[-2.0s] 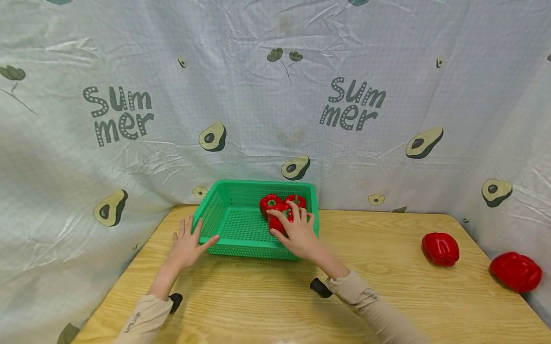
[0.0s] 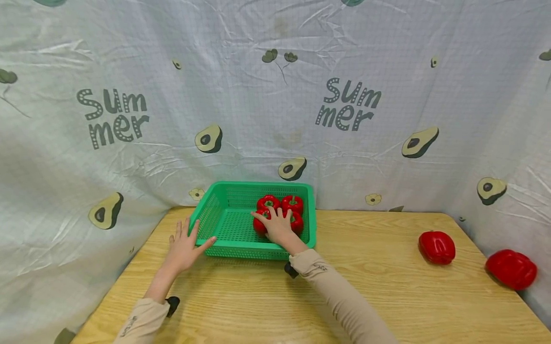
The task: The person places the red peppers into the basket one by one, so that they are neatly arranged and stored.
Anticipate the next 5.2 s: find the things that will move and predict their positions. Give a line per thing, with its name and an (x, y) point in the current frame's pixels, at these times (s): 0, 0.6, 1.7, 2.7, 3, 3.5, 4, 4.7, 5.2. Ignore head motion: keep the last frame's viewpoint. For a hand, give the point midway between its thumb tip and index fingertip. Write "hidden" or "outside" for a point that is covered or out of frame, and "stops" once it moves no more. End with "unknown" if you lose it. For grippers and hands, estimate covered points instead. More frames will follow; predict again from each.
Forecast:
right hand: (254, 223) (253, 219) (299, 237) (411, 236) (424, 235) (423, 234) (424, 238) (425, 250) (422, 251)

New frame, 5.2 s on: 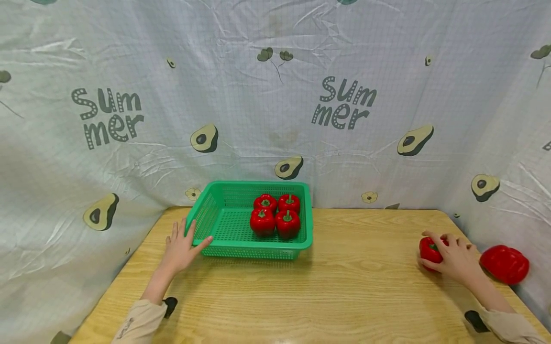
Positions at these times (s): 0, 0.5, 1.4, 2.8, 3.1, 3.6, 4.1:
red bell pepper: (434, 252) (436, 253) (410, 249) (281, 217) (263, 206) (250, 186) (242, 191)
right hand: (418, 248) (420, 250) (395, 247) (268, 212) (252, 201) (239, 182) (231, 189)

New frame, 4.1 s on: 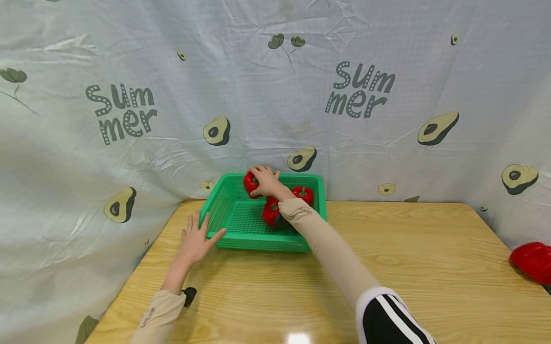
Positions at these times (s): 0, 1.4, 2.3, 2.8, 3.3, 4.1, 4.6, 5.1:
red bell pepper: (254, 184) (251, 199) stops
right hand: (243, 182) (241, 200) (263, 205) (280, 213) (320, 225) (436, 251) (496, 256) (501, 258)

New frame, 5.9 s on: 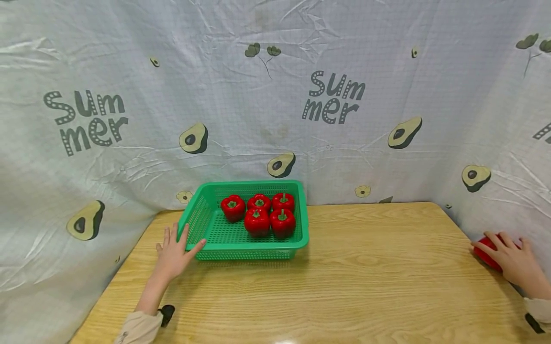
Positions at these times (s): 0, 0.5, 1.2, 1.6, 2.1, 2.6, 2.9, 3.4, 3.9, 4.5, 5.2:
red bell pepper: (492, 251) (488, 251) (451, 245) (412, 244) (369, 245) (339, 250) (324, 250) (293, 243) (257, 225) (227, 221) (227, 224)
right hand: (481, 248) (467, 246) (435, 247) (399, 246) (360, 247) (330, 253) (314, 252) (284, 244) (248, 223) (218, 216) (216, 221)

